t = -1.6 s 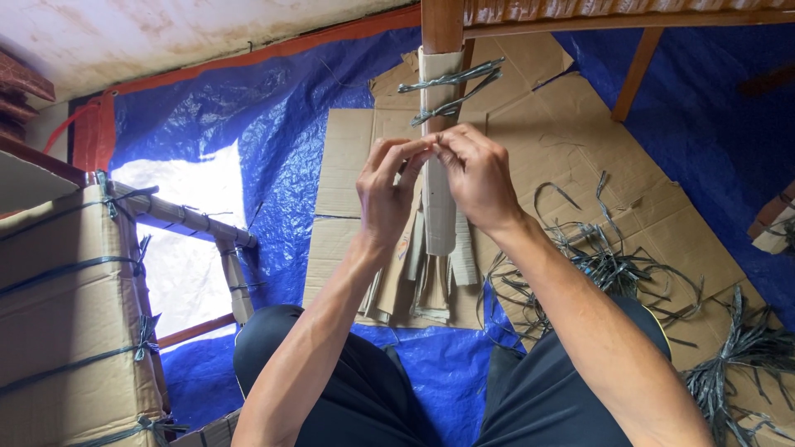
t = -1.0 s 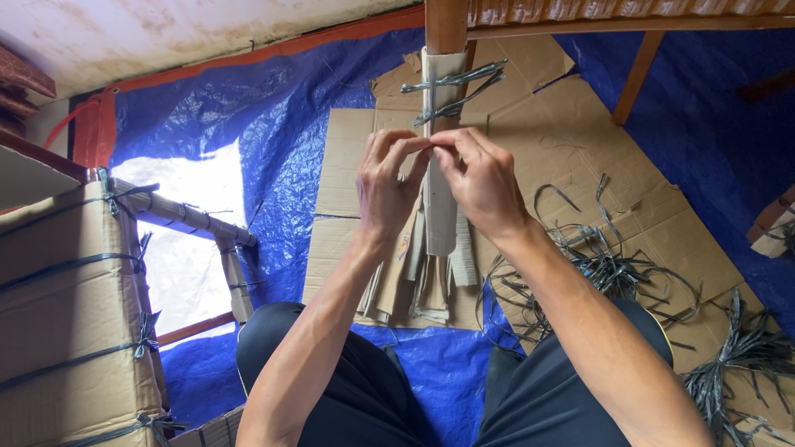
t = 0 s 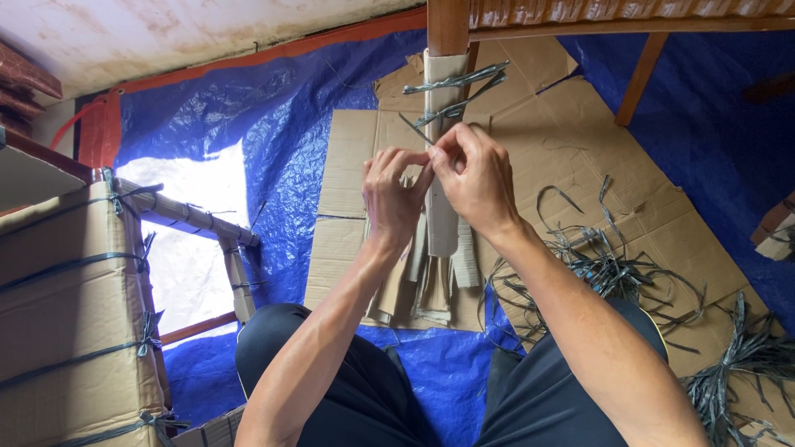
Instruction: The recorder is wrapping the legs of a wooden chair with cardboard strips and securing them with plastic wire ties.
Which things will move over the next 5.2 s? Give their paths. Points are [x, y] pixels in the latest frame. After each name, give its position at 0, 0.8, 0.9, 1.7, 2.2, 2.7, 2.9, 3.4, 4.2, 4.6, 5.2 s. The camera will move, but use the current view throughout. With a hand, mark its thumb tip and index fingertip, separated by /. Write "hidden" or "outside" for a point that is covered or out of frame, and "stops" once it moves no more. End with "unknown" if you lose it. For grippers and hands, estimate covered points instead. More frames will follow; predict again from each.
dark gray plastic tie: [426, 140] [452, 141] stops
dark gray plastic tie: hidden hidden hidden [519, 230] [495, 148] [426, 155] [413, 164] [433, 187] [439, 200] [434, 197] [440, 178]
left hand: [436, 164]/[425, 158] [402, 149]/[392, 131] [395, 136]/[385, 124] [400, 115]/[387, 114] [395, 143]/[402, 139] [433, 156]/[441, 160] [402, 153]/[411, 156] [415, 192]/[421, 186] [435, 208]/[436, 196] [421, 194]/[425, 194] [413, 176]/[417, 180]
right hand: [430, 151]/[439, 154] [518, 134]/[518, 134] [527, 169]/[528, 174] [519, 239]/[521, 248] [491, 151]/[488, 173] [454, 178]/[453, 180] [478, 158]/[480, 170] [466, 191]/[457, 182] [428, 206]/[426, 192] [440, 200]/[436, 194] [463, 181]/[468, 185]

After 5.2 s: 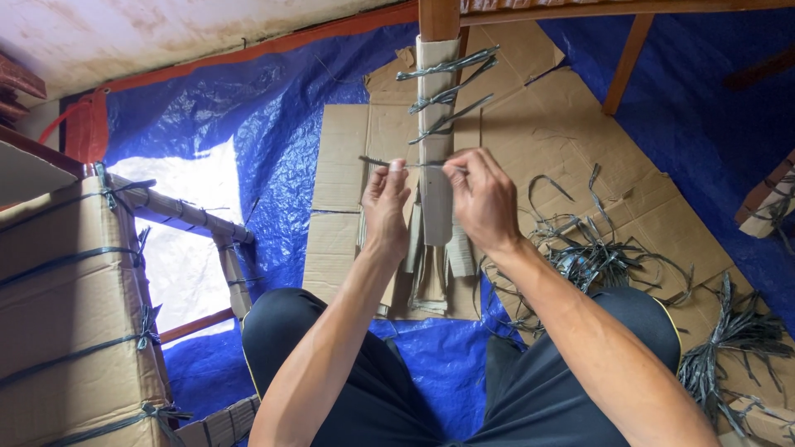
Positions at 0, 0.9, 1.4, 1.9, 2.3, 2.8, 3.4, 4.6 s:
left hand: [398, 165]/[402, 169] [383, 162]/[389, 166] [425, 170]/[422, 160] [414, 174]/[415, 160] [420, 173]/[417, 162] [414, 174]/[403, 167] [428, 179]/[417, 176] [427, 194]/[398, 169]
right hand: [447, 166]/[452, 171] [447, 164]/[450, 165] [419, 165]/[423, 166] [425, 159]/[430, 158] [426, 168]/[423, 162] [431, 169]/[433, 166] [426, 164]/[430, 167] [482, 181]/[492, 179]

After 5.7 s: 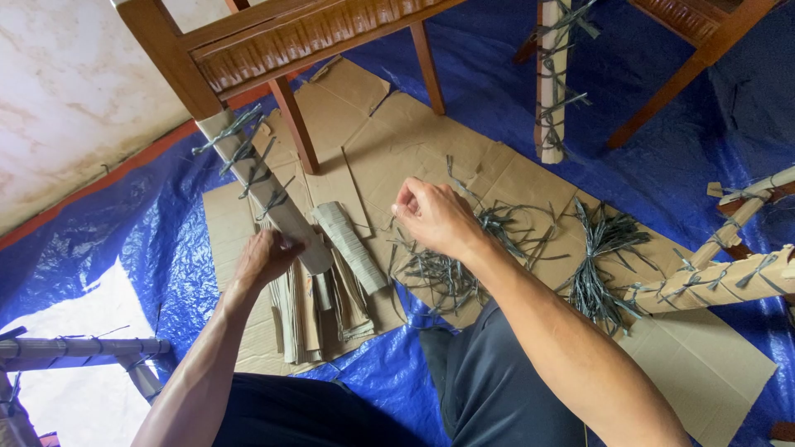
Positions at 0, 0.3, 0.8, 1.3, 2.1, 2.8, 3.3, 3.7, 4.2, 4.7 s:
dark gray plastic tie: hidden hidden hidden hidden [319, 177] [342, 212] [323, 217] [290, 232] [296, 248] [307, 237]
left hand: [306, 246]/[282, 241] [376, 281]/[369, 271] [448, 254]/[434, 225] [408, 243]/[397, 227] [329, 195]/[342, 193] [287, 223]/[287, 205] [287, 234]/[297, 246] [281, 246]/[282, 260] [295, 258]/[291, 267] [299, 255]/[294, 258]
right hand: [394, 208]/[402, 205] [398, 210]/[406, 209] [394, 212]/[402, 208] [397, 206]/[402, 204] [335, 213]/[331, 220] [355, 209]/[361, 220] [332, 215]/[335, 212] [341, 227]/[322, 224] [307, 236]/[299, 236] [302, 238]/[291, 236]

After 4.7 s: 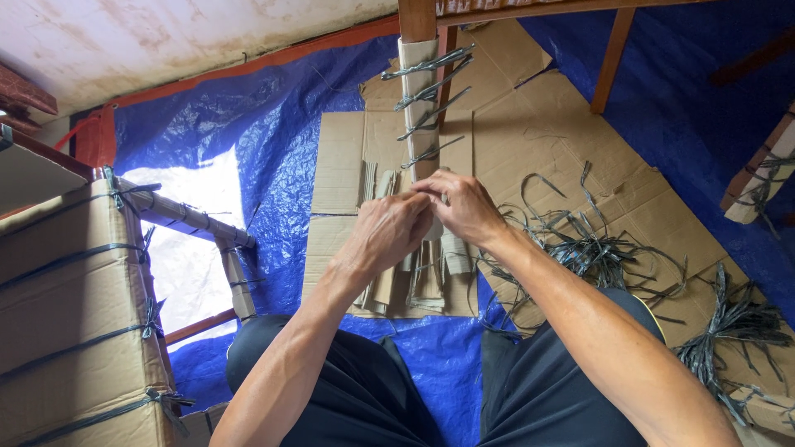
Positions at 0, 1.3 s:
dark gray plastic tie: [435, 197] [413, 189]
left hand: [426, 214]/[419, 214] [413, 180]/[413, 199]

